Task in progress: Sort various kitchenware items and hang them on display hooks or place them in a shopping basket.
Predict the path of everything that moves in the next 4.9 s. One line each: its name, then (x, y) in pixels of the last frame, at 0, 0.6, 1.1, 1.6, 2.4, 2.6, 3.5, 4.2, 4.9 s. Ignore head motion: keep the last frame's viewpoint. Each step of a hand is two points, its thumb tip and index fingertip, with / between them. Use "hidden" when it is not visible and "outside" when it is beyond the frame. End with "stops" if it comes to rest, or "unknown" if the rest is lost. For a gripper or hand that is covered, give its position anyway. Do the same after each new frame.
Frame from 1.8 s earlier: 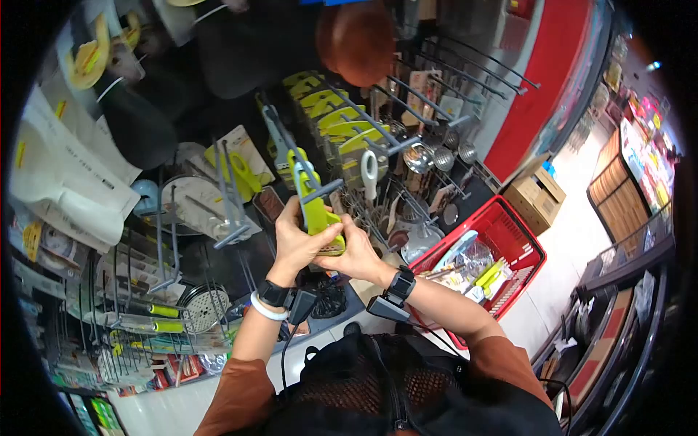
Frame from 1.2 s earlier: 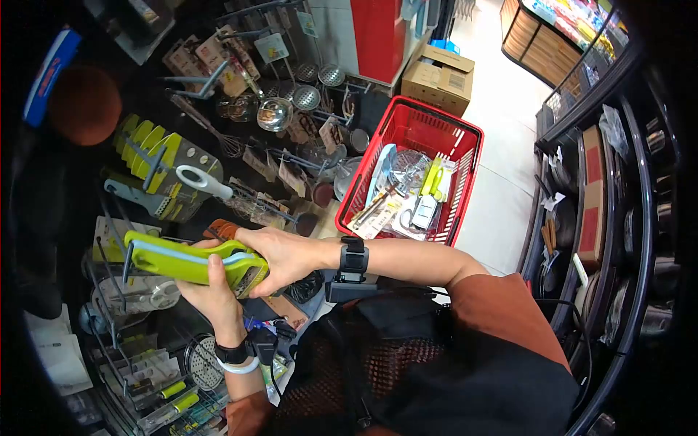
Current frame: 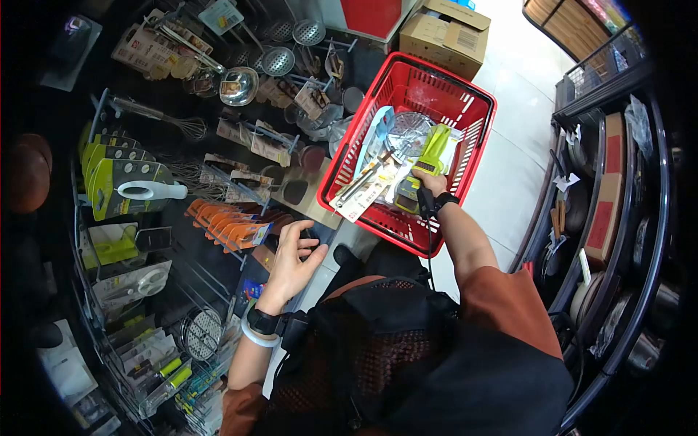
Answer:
bunch of green and blue graters: (424, 169) (415, 172) (414, 159) (408, 161) stops
bunch of white-handled whisks on green cards: (161, 191) (161, 191) (161, 191) (161, 191) (165, 189) (166, 200) (291, 183) (425, 172) (443, 159)
left hand: (325, 246)/(311, 223) (319, 252)/(307, 231) (311, 249)/(302, 227) (187, 221)/(152, 217) (165, 195)/(133, 183) (173, 210)/(144, 194) (303, 283)/(240, 207) (348, 256)/(349, 231) (373, 207)/(372, 196)
right hand: (414, 168)/(420, 168) (415, 166)/(424, 167) (418, 171)/(438, 169) (316, 162)/(319, 134) (186, 221)/(178, 196) (193, 229)/(180, 211) (276, 248)/(274, 239) (404, 187)/(402, 180) (427, 174)/(433, 175)

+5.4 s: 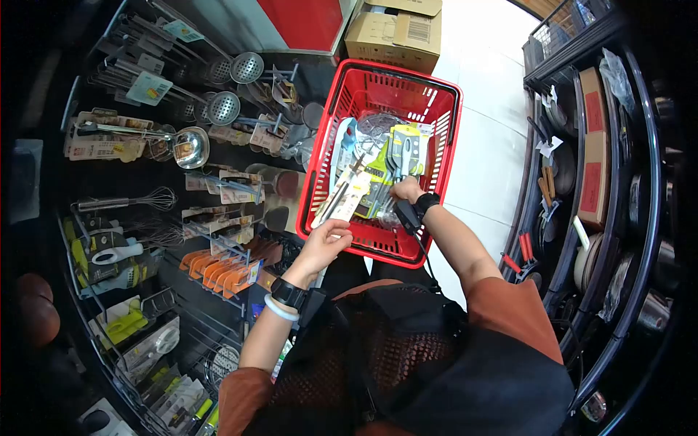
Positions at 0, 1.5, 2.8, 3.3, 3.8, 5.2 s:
steel ladle on a card: (147, 133) (132, 127) (382, 149) (397, 165) (417, 151) (391, 157)
left hand: (349, 235)/(348, 224) (126, 124)/(110, 126) (366, 224)/(361, 192) (351, 227)/(352, 209) (344, 221)/(340, 195) (317, 253)/(318, 226)
right hand: (389, 189)/(397, 188) (266, 201)/(263, 165) (371, 192)/(372, 189) (393, 195)/(398, 196) (380, 187)/(384, 183) (384, 191)/(389, 194)

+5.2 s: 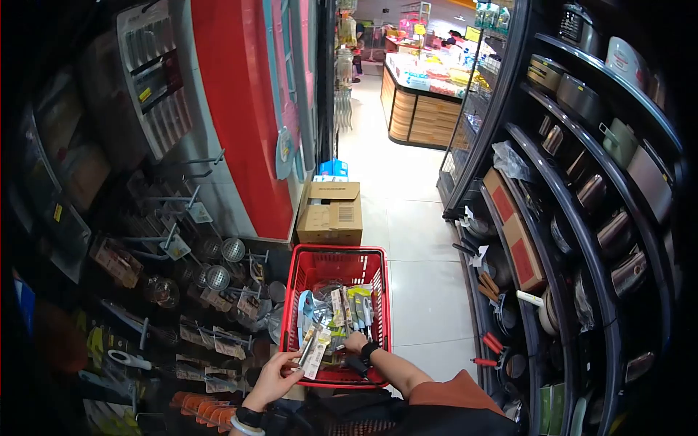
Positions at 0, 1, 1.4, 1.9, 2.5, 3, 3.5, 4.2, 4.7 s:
bunch of steel skimmers with blue tags: (193, 259) (184, 252) (197, 255) (220, 271) (306, 314) (331, 325) (344, 318) (343, 309) (343, 321)
left hand: (303, 370)/(301, 353) (190, 242)/(154, 238) (196, 241)/(189, 238) (224, 256)/(216, 253) (315, 312)/(310, 300) (336, 350)/(334, 346) (321, 360)/(319, 355) (301, 357)/(301, 352) (266, 387)/(264, 374)
right hand: (343, 338)/(348, 340) (289, 358)/(284, 344) (319, 362)/(316, 350) (316, 354)/(311, 341) (304, 346)/(302, 344) (328, 339)/(330, 338) (339, 339)/(342, 341) (340, 332)/(342, 334) (344, 336)/(349, 335)

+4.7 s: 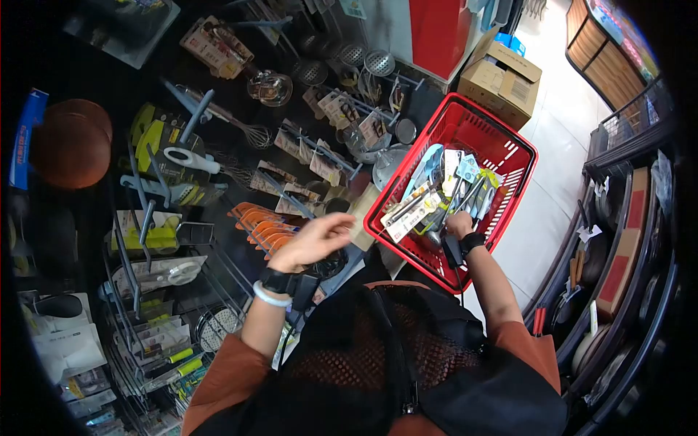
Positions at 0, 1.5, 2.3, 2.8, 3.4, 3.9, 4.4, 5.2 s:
black-handled mesh strainer on a card: (300, 203) (300, 203) (311, 223) (312, 228) (337, 247) (411, 184) (449, 185) (453, 195)
left hand: (347, 235)/(352, 218) (297, 216)/(295, 211) (294, 220)/(293, 216) (312, 221)/(306, 206) (300, 224)/(291, 216) (359, 257)/(360, 226) (403, 240)/(414, 224) (286, 279)/(288, 275)
right hand: (449, 214)/(453, 216) (396, 224)/(397, 211) (319, 221)/(316, 202) (321, 223)/(316, 205) (341, 250)/(334, 237) (454, 139)/(450, 125) (421, 210)/(420, 210) (441, 214)/(448, 212)

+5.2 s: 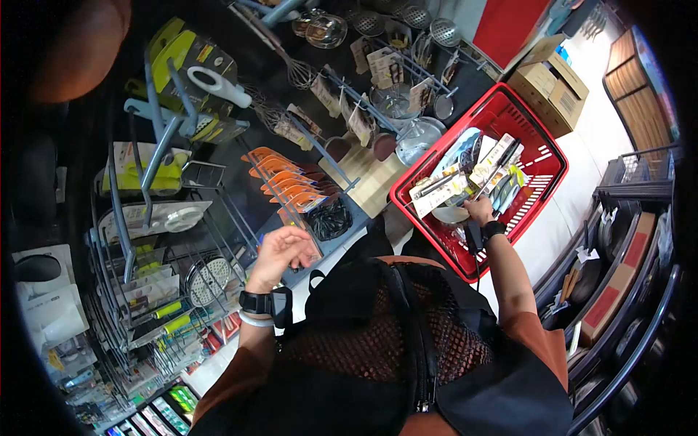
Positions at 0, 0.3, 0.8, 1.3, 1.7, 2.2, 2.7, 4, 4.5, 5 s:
black-handled mesh strainer on a card: (480, 183) (478, 176) (485, 170) stops
bunch of wooden spatulas with orange cards: (305, 196) (305, 196) (305, 196) (309, 208) (321, 230) (370, 211) (495, 181) (499, 194) (513, 190) (513, 190)
left hand: (306, 241)/(308, 236) (275, 218)/(261, 201) (282, 201)/(273, 189) (288, 213)/(289, 211) (303, 231)/(290, 227) (325, 273)/(323, 257) (411, 251)/(423, 194) (446, 213)/(449, 191) (405, 90)/(397, 70) (399, 73)/(393, 63)
right hand: (464, 199)/(470, 198) (465, 201)/(474, 192) (399, 225)/(399, 208) (324, 216)/(317, 188) (332, 233)/(321, 220) (385, 217)/(380, 202) (544, 153)/(533, 143) (489, 206)/(504, 204) (449, 154)/(460, 135) (435, 107)/(444, 87)

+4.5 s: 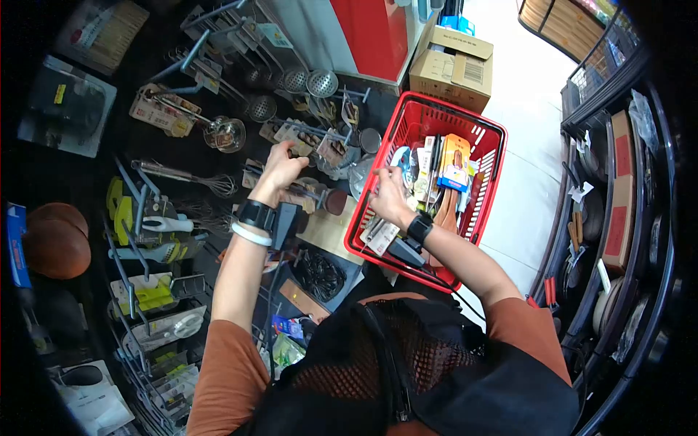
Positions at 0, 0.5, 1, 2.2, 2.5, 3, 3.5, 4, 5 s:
steel mesh strainer on a card: (336, 153) (333, 150) (330, 150) (410, 163) (449, 165) (415, 203) (410, 202) (406, 209) (408, 193)
left hand: (306, 158)/(296, 142) (303, 141)/(297, 133) (303, 139)/(304, 138) (355, 197)/(361, 153) (368, 195)/(381, 174) (400, 239)/(401, 228) (388, 244)/(390, 224) (381, 255)/(383, 235) (385, 229)/(383, 219)
right hand: (375, 191)/(377, 168) (347, 154)/(348, 130) (336, 152)/(339, 134) (426, 161)/(438, 145) (504, 135)/(503, 119) (406, 240)/(406, 228) (405, 236)/(409, 227) (401, 245)/(406, 237) (410, 222)/(411, 220)

